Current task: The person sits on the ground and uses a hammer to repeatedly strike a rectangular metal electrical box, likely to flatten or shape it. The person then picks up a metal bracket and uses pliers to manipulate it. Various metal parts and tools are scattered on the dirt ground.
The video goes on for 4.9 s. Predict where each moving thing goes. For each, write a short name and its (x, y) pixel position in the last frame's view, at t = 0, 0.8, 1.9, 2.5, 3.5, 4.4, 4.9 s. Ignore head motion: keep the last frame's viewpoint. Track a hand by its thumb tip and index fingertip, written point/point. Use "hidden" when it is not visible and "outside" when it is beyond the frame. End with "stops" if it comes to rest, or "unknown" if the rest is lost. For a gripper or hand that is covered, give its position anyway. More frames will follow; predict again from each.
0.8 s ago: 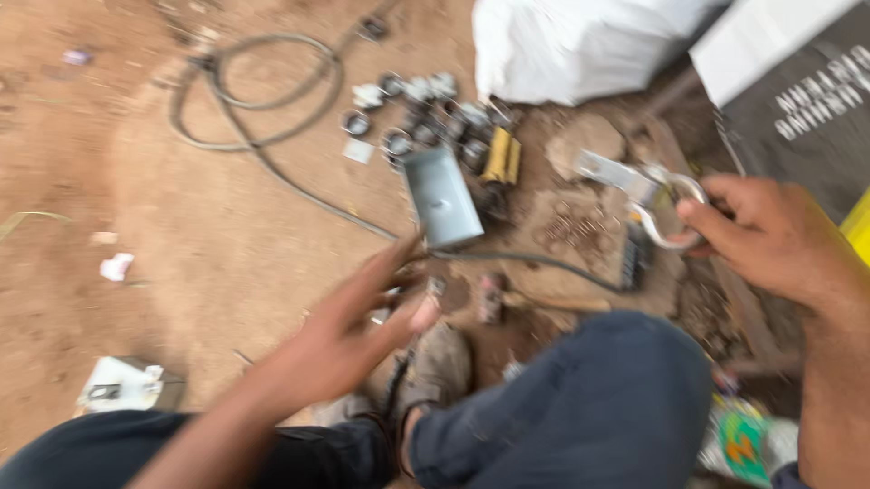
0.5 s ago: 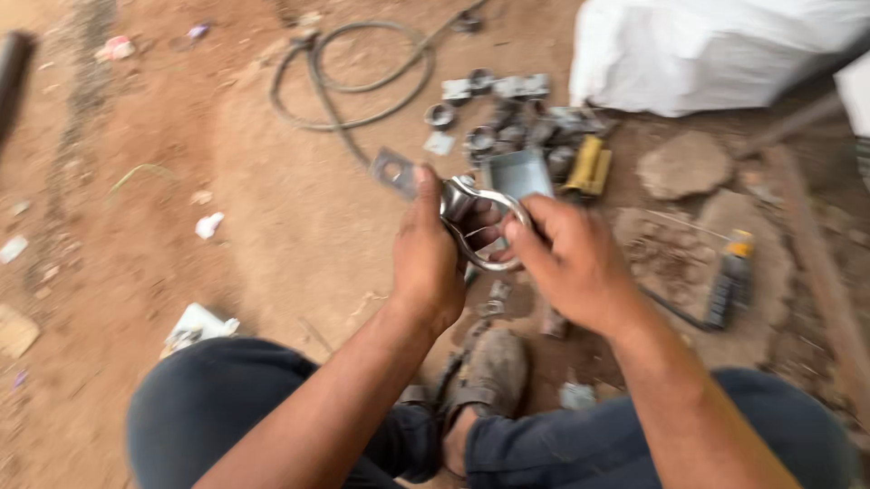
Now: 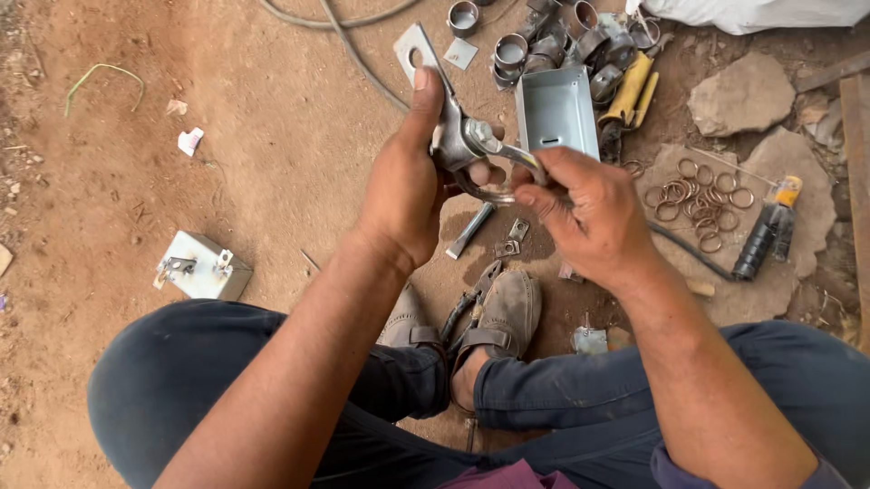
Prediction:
metal bracket with ring clamp: (462, 133) (447, 136) (483, 143) (417, 90) (448, 74) (497, 118) (470, 125)
pliers with black taped handles: (469, 306) (469, 306) (473, 298) (584, 117) (554, 157) (538, 209) (511, 206)
left hand: (428, 85)/(477, 121) (455, 120)/(467, 81) (468, 113)/(478, 125) (403, 64)/(420, 74) (443, 82)/(454, 75) (492, 139)/(505, 100) (480, 134)/(463, 111)
right hand: (515, 191)/(517, 175) (487, 208)/(478, 214) (476, 286)/(478, 293) (634, 148)/(608, 143) (554, 199)/(533, 187) (540, 240)/(524, 217) (501, 263)/(494, 233)

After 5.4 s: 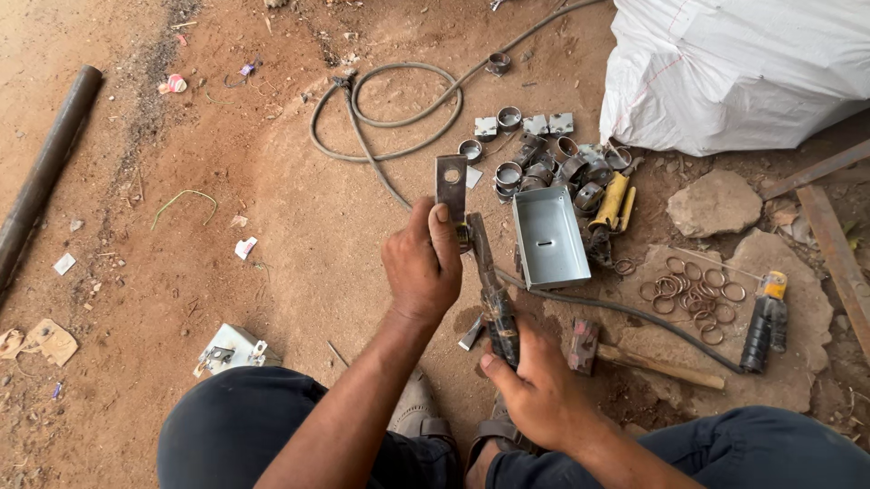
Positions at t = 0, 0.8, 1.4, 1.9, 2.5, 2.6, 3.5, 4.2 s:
metal bracket with ring clamp: (454, 215) (450, 229) (441, 236) (464, 232) (491, 258) (507, 266) (542, 262) (545, 263)
pliers with black taped handles: (495, 299) (505, 285) (672, 332) (541, 330) (483, 382) (479, 384) (491, 385) (491, 385)
left hand: (436, 206)/(448, 218) (434, 190)/(451, 220) (413, 192)/(425, 235) (458, 217)/(460, 201) (509, 246)/(514, 240) (509, 256)/(515, 240) (512, 250)/(522, 264) (512, 259)/(510, 259)
right hand: (483, 354)/(491, 347) (500, 333)/(505, 305) (613, 320)/(603, 296) (514, 330)/(537, 316) (481, 404)/(493, 364) (485, 390)/(493, 361) (574, 254)/(565, 257) (564, 262)/(571, 255)

